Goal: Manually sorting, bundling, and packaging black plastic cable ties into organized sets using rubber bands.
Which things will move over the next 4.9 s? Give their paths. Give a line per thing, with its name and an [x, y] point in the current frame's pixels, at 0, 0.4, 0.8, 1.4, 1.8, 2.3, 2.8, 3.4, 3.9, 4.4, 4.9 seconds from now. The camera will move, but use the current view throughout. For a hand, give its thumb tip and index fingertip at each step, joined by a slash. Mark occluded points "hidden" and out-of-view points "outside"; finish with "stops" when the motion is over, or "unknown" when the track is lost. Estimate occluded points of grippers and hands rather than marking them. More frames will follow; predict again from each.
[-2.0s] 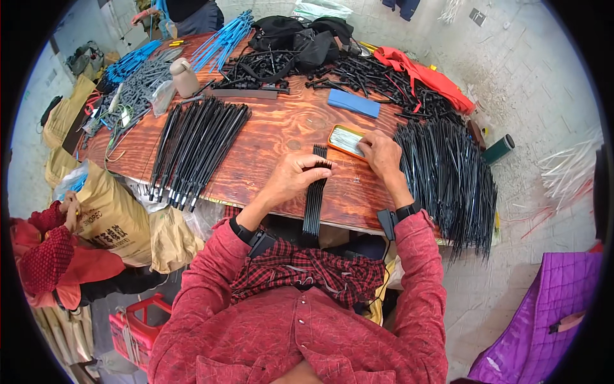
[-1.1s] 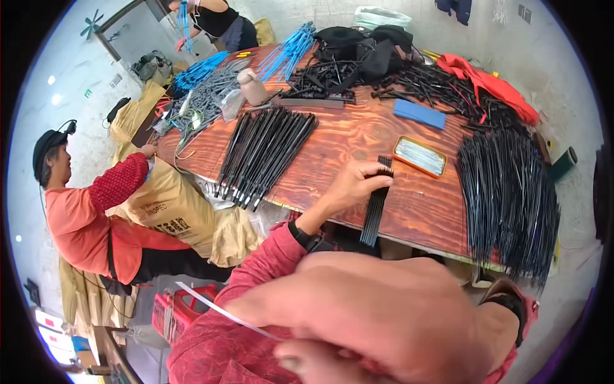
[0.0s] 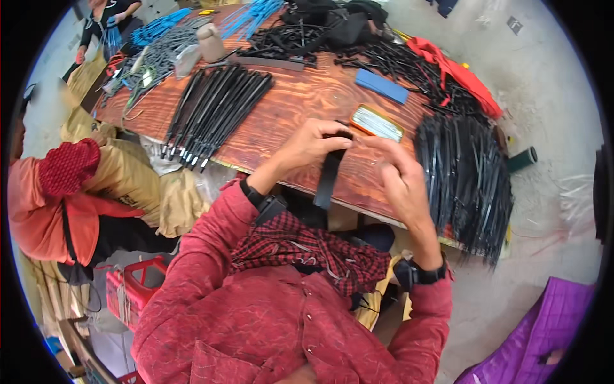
thin silver wire: hidden [358, 139] [360, 140] [358, 140] [355, 141] [353, 142] hidden hidden [358, 138] [349, 137] [353, 152]
left hand: [350, 145]/[355, 141] [353, 143]/[360, 137] [354, 143]/[362, 136] [351, 145]/[360, 136] [352, 147]/[361, 139] [352, 150]/[360, 146] [351, 154]/[354, 152] [352, 156]/[353, 156] [349, 162]/[356, 166] [349, 162]/[353, 163] [346, 174]/[352, 164]
right hand: [383, 166]/[370, 157] [371, 147]/[366, 135] [371, 144]/[367, 133] [371, 144]/[365, 135] [372, 142]/[369, 134] [366, 144]/[365, 139] [362, 144]/[359, 137] [352, 142]/[352, 133] [377, 146]/[377, 138] [353, 155]/[355, 143] [340, 163]/[339, 158]

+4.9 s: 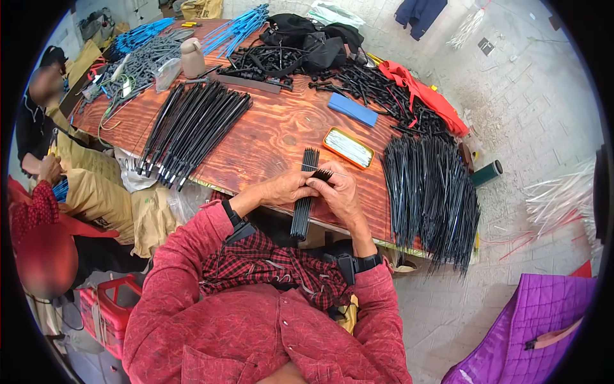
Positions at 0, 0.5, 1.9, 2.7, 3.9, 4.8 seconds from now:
thin silver wire: [323, 172] [322, 156] [329, 171] [326, 172] [326, 162] [328, 168]
right hand: [312, 183]/[311, 178] [330, 181]/[328, 176] [294, 244]/[287, 242] [288, 238]/[283, 233] [298, 236]/[297, 231] [298, 240]/[299, 235]

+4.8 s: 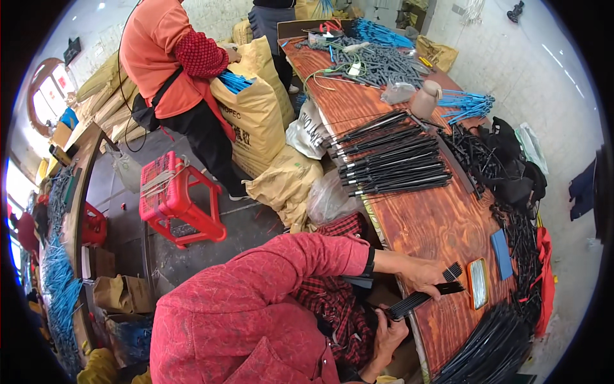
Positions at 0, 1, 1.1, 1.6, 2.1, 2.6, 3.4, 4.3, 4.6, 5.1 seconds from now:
thin silver wire: [457, 282] [439, 269] [440, 267] [442, 270] [440, 266] [439, 277] [438, 278] [431, 279] [426, 279] [424, 281]
left hand: [436, 300]/[437, 289] [433, 291]/[442, 287] [433, 290]/[440, 288] [433, 289]/[433, 289] [431, 289]/[432, 288] [432, 294]/[434, 292] [430, 295]/[432, 290] [423, 299]/[425, 295] stops
right hand: [383, 310]/[387, 307] [404, 345]/[410, 337] [418, 383]/[420, 381] outside/[439, 383] [490, 292]/[493, 281] [478, 278]/[481, 279] [487, 276]/[487, 276] [462, 275]/[461, 278] [457, 287]/[459, 285] [457, 284]/[460, 282]

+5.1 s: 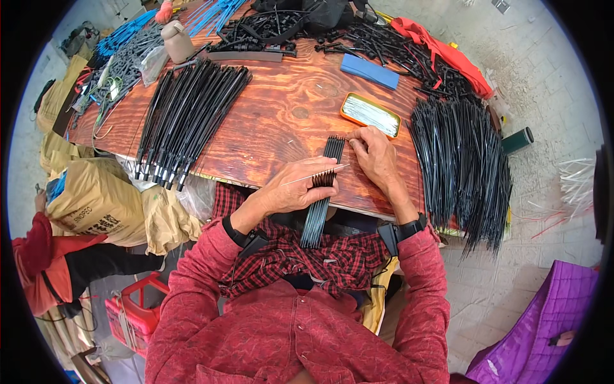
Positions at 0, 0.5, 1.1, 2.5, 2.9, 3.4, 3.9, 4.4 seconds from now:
left hand: [331, 192]/[331, 184] [330, 195]/[332, 185] [330, 196]/[331, 187] [331, 198]/[343, 172] [332, 198]/[344, 171] [332, 200]/[344, 164] stops

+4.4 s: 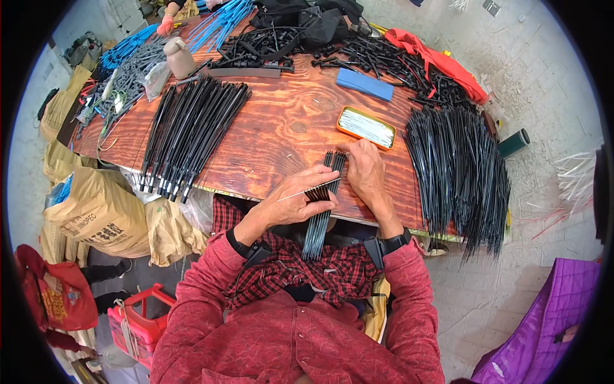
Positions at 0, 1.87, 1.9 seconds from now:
left hand: [329, 205]/[339, 173] [329, 208]/[336, 197] [328, 209]/[335, 198]

